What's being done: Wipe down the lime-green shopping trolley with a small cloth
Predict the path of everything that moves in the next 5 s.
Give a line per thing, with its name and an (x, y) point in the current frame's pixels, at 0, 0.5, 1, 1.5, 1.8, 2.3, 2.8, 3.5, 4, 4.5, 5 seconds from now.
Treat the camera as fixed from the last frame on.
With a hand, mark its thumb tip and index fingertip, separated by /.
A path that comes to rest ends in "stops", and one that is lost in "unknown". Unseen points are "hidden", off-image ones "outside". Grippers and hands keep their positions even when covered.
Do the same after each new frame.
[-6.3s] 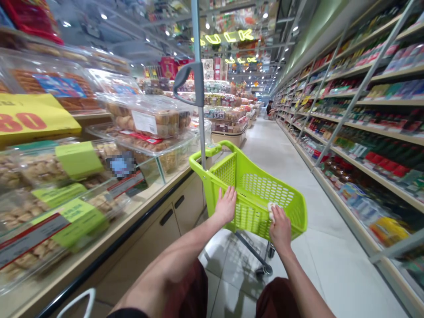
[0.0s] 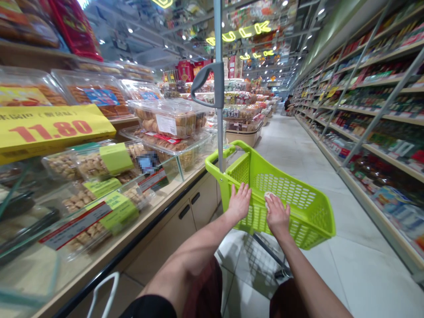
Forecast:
small white cloth: (268, 197) (273, 200) (313, 221) (322, 225) (308, 218) (306, 215) (304, 212) (298, 211) (291, 210) (273, 200) (300, 209)
left hand: (245, 203)/(251, 190) (254, 209)/(259, 196) (258, 213)/(263, 198) (262, 215)/(266, 201) (262, 215)/(267, 201) (256, 211)/(260, 197) (247, 206)/(253, 192) (246, 205)/(251, 191) (239, 200)/(243, 186) (241, 203)/(245, 187) (237, 199)/(240, 182)
right hand: (272, 209)/(267, 198) (274, 211)/(269, 201) (311, 229)/(309, 217) (322, 234)/(319, 222) (306, 227)/(303, 214) (299, 224)/(300, 212) (300, 219)/(303, 210) (300, 217)/(302, 209) (296, 219)/(291, 209) (271, 207)/(271, 200) (293, 218)/(295, 209)

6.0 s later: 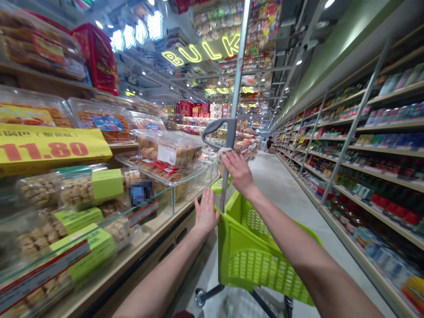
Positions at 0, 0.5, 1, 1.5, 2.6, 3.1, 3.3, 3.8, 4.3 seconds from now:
small white cloth: (224, 154) (224, 156) (220, 179) (218, 219) (238, 226) (255, 238) (263, 252) (281, 260) (300, 265)
right hand: (231, 170)/(222, 162) (229, 172)/(221, 164) (226, 193)/(217, 185) (225, 231)/(217, 223) (245, 244)/(236, 232) (262, 260)/(254, 245) (268, 272)/(260, 256) (288, 281)/(279, 263) (310, 291)/(299, 270)

